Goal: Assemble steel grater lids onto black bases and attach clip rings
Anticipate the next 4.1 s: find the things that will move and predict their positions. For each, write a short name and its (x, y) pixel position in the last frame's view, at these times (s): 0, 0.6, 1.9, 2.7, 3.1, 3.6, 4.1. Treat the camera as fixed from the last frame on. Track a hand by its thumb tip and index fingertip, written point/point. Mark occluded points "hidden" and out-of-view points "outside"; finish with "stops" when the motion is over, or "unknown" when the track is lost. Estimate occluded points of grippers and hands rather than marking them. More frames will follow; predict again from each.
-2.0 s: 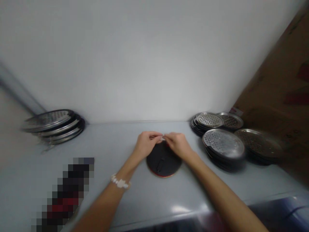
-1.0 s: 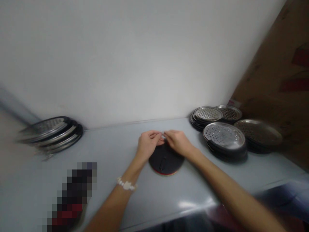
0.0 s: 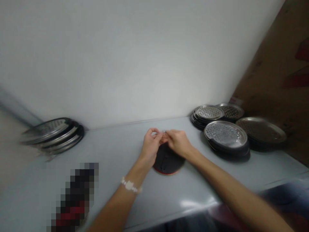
black-backed steel holder with red dot: (168, 156) (168, 156) (169, 152) (170, 152) (170, 152) (170, 152) (174, 149)
small metal clip with ring: (164, 134) (167, 144) (160, 168) (167, 166) (169, 166) hidden hidden
left hand: (165, 130)/(158, 132) (165, 147)/(171, 146) (159, 168)/(162, 172) (163, 166)/(166, 170) (166, 167)/(168, 171) (174, 175)/(174, 164) (172, 168)/(178, 159)
right hand: (167, 136)/(165, 140) (165, 152)/(164, 141) (171, 171)/(161, 172) (174, 169)/(167, 173) (176, 168)/(170, 172) (180, 164)/(176, 168) (193, 175)/(183, 173)

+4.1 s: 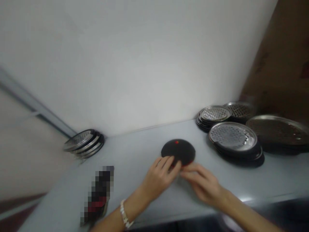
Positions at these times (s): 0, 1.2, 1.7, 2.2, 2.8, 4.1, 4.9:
black-backed steel holder with red dot: (178, 153) (114, 143) stops
black round base: (235, 155) (235, 155) (232, 149) (178, 173) (170, 199) (179, 164) (184, 154)
perforated steel lid: (233, 137) (233, 137) (230, 134) (176, 157) (166, 176) (142, 170) (141, 160)
white perforated disc: (231, 137) (231, 137) (228, 134) (174, 156) (163, 177) (168, 206) (162, 192)
right hand: (192, 178)/(180, 176) (203, 162)/(199, 156) (234, 154)/(242, 147) (191, 179)/(190, 167) (182, 203)/(172, 197) (200, 175)/(191, 165) (197, 172)/(195, 158)

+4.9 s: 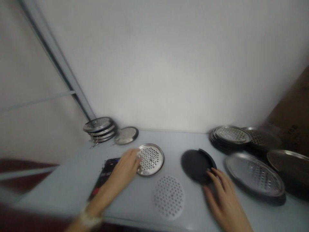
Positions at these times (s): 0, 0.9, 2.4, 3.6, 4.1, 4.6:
perforated steel lid: (150, 159) (149, 146) (193, 184) (189, 187) stops
shallow steel tray: hidden (149, 161) (149, 161) (149, 160) (148, 158) (161, 155)
left hand: (140, 159)/(142, 154) (142, 143)/(146, 140) (155, 176)/(157, 176) (142, 173)/(145, 175) (141, 146)/(142, 144) (153, 169)/(158, 169)
right hand: (207, 188)/(207, 173) (206, 187)/(206, 175) (208, 185)/(208, 175) (202, 189)/(202, 179) (202, 189)/(201, 181) (204, 188)/(204, 178)

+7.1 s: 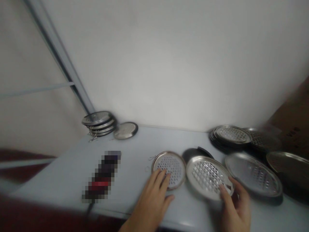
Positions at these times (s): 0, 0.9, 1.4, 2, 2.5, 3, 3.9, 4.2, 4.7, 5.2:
black round base: (197, 155) (197, 155) (197, 155) (197, 155) (197, 155) (197, 155) (199, 174) (187, 191) (187, 189) (185, 173)
perforated steel lid: (209, 177) (193, 180) (160, 185) (165, 191) (166, 194) (167, 196) (163, 191) (166, 191) (173, 191) hidden
shallow steel tray: (169, 170) (157, 190) (159, 192) (165, 196) (165, 199) (167, 200) hidden hidden hidden hidden
white perforated disc: (169, 170) (159, 190) hidden hidden hidden hidden hidden hidden hidden hidden
left hand: (170, 196)/(172, 177) (147, 192)/(151, 174) (153, 202)/(150, 168) (157, 224)/(154, 181) (160, 228)/(156, 186) (159, 231)/(157, 186) (153, 219)/(152, 183) (156, 219)/(155, 184) (170, 230)/(165, 183) (154, 158)/(157, 157)
right hand: (222, 183)/(229, 179) (206, 193)/(216, 186) (181, 195)/(168, 185) (183, 210)/(178, 181) (177, 231)/(180, 184) (179, 228)/(183, 184) (208, 196)/(206, 186) (192, 223)/(186, 208) (190, 220)/(188, 193) (182, 152)/(181, 153)

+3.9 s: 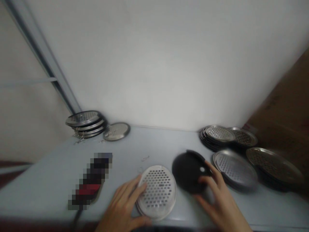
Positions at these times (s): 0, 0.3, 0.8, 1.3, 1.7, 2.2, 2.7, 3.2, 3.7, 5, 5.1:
black round base: (191, 171) (180, 189) (180, 186) (178, 171) (174, 167) stops
perforated steel lid: (156, 191) (159, 191) (167, 190) hidden hidden hidden hidden hidden hidden hidden hidden
small metal hook clip: (145, 159) (145, 159) (145, 159) (149, 156) (145, 159) (165, 160) (165, 155) (162, 157) (160, 158) stops
small metal ring: (141, 169) (141, 169) (141, 169) hidden hidden hidden (140, 169) (155, 166) (161, 159) stops
left hand: (147, 220)/(145, 184) (150, 219)/(148, 185) (164, 228)/(159, 183) (148, 159)/(151, 158) (143, 159)/(143, 160) (166, 160)/(170, 166) (137, 172)/(139, 169) (156, 166)/(154, 168) (165, 161)/(162, 159) (168, 158)/(161, 158) (168, 158)/(159, 158)
right hand: (199, 191)/(197, 182) (184, 219)/(179, 205) (182, 217)/(181, 191) (175, 151)/(174, 152) (175, 143)/(173, 147) (164, 167)/(162, 169) (167, 160)/(167, 165) (165, 160)/(167, 167) (164, 161)/(165, 168) (165, 164)/(162, 164) (166, 164)/(162, 164)

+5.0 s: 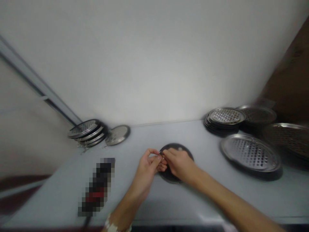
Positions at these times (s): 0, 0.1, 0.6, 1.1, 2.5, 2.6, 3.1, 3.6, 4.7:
black round base: (176, 162) (176, 162) (176, 162) (176, 162) (175, 161) (175, 161) (181, 160) (185, 158) hidden
small metal hook clip: (162, 155) (162, 155) (159, 155) (165, 165) (163, 170) (164, 171) hidden hidden hidden
small metal ring: (161, 157) (161, 156) (158, 155) (164, 166) hidden hidden hidden hidden hidden
left hand: (165, 155)/(159, 155) (165, 155)/(158, 156) (151, 147)/(146, 146) (163, 167)/(167, 167) (159, 171)/(165, 174) (159, 172)/(166, 174) (161, 179)/(175, 170) (171, 181)/(184, 170) unknown
right hand: (168, 160)/(164, 161) (168, 160)/(164, 161) (164, 159)/(162, 161) (167, 170)/(162, 163) (171, 179)/(163, 175) (171, 179)/(163, 175) (179, 178)/(171, 176) (191, 180)/(184, 182) (233, 168)/(234, 158)

